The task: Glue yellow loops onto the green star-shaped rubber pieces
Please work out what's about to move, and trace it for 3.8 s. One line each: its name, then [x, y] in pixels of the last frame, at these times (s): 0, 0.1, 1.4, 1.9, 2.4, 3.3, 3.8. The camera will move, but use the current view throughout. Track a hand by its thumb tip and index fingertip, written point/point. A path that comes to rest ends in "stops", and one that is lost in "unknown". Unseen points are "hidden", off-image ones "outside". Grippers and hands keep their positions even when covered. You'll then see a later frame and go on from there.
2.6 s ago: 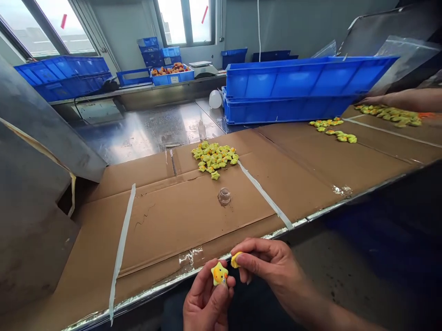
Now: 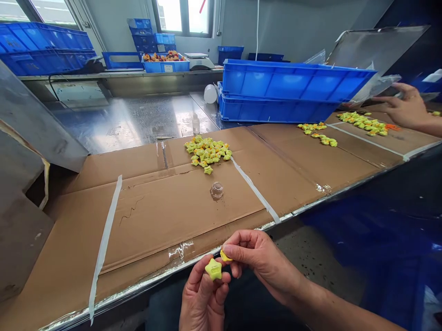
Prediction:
green rubber star: [213, 269] [214, 269] [209, 261] stops
yellow loop: [226, 256] [226, 256] [232, 225] [219, 183] [216, 183] [217, 185] [220, 183]
left hand: [215, 273]/[209, 256] [216, 273]/[209, 256] [217, 263]/[208, 250] unknown
right hand: [224, 247]/[226, 257] [224, 248]/[225, 257] [236, 224]/[230, 220] [219, 179]/[216, 182] [216, 180]/[215, 183] [216, 181]/[215, 183] [216, 178]/[220, 181]

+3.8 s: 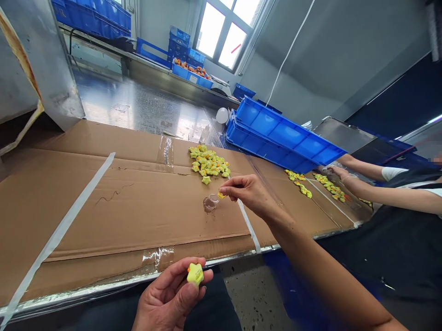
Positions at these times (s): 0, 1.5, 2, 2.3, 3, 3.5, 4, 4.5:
green rubber star: [195, 274] [200, 265] [203, 271] [203, 271] [202, 274] [197, 272] [199, 283] [202, 284]
yellow loop: [222, 195] [229, 197] [213, 258] [209, 260] [205, 265] [204, 260] [204, 268] [201, 268]
left hand: [204, 277]/[195, 259] [207, 268]/[197, 253] [208, 276]/[203, 256] [204, 275]/[204, 256] [206, 275]/[203, 261] [198, 268]/[199, 253] [194, 272]/[205, 268] [202, 286]/[195, 261]
right hand: [220, 188]/[220, 193] [228, 191]/[228, 194] [213, 254]/[213, 252] [208, 255]/[208, 255] [205, 264]/[203, 264] [203, 270]/[197, 244] [225, 267]/[217, 255] [245, 258]/[241, 236]

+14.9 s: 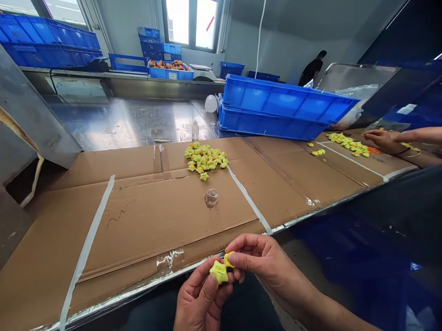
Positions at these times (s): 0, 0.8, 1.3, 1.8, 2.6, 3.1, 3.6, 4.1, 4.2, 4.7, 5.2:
green rubber star: [220, 271] [223, 272] [210, 254] [209, 256] [207, 259] stops
yellow loop: [229, 259] [233, 262] [227, 200] [216, 188] [211, 193] [211, 192] [211, 194] [216, 192] [217, 190] [216, 192] [219, 187]
left hand: [225, 273]/[217, 258] [227, 274]/[218, 258] [213, 258]/[206, 245] unknown
right hand: [228, 255]/[226, 255] [233, 261]/[229, 259] [225, 197]/[227, 197] [214, 186]/[215, 186] [211, 189]/[209, 193] [212, 189]/[209, 192] [212, 190]/[209, 193] [214, 187]/[214, 190] [214, 186]/[215, 189] [215, 187]/[215, 190] [214, 183]/[217, 184]

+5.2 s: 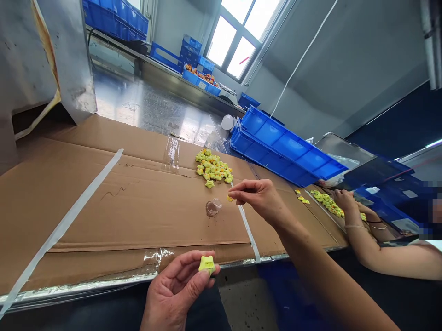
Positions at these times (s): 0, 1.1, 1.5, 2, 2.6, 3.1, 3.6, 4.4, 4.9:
green rubber star: [207, 265] [217, 255] [217, 256] [215, 257] [212, 261] [215, 270] [219, 271] [212, 283] [200, 287]
yellow loop: [231, 198] [222, 242] [221, 245] [218, 249] [221, 253] [217, 255] [223, 257] [224, 273] [208, 271]
left hand: [211, 266]/[206, 255] [222, 258]/[215, 244] [221, 258]/[213, 245] [221, 260]/[214, 247] [219, 263]/[212, 249] [217, 270]/[218, 251] [226, 273]/[208, 256] [216, 289]/[211, 278] [206, 297]/[192, 285]
right hand: [229, 192]/[229, 194] [223, 238]/[222, 237] [221, 240]/[220, 237] [219, 245]/[218, 245] [223, 250]/[217, 234] [238, 237]/[225, 231] [254, 235]/[241, 220] [259, 297]/[248, 285] [233, 304]/[225, 286]

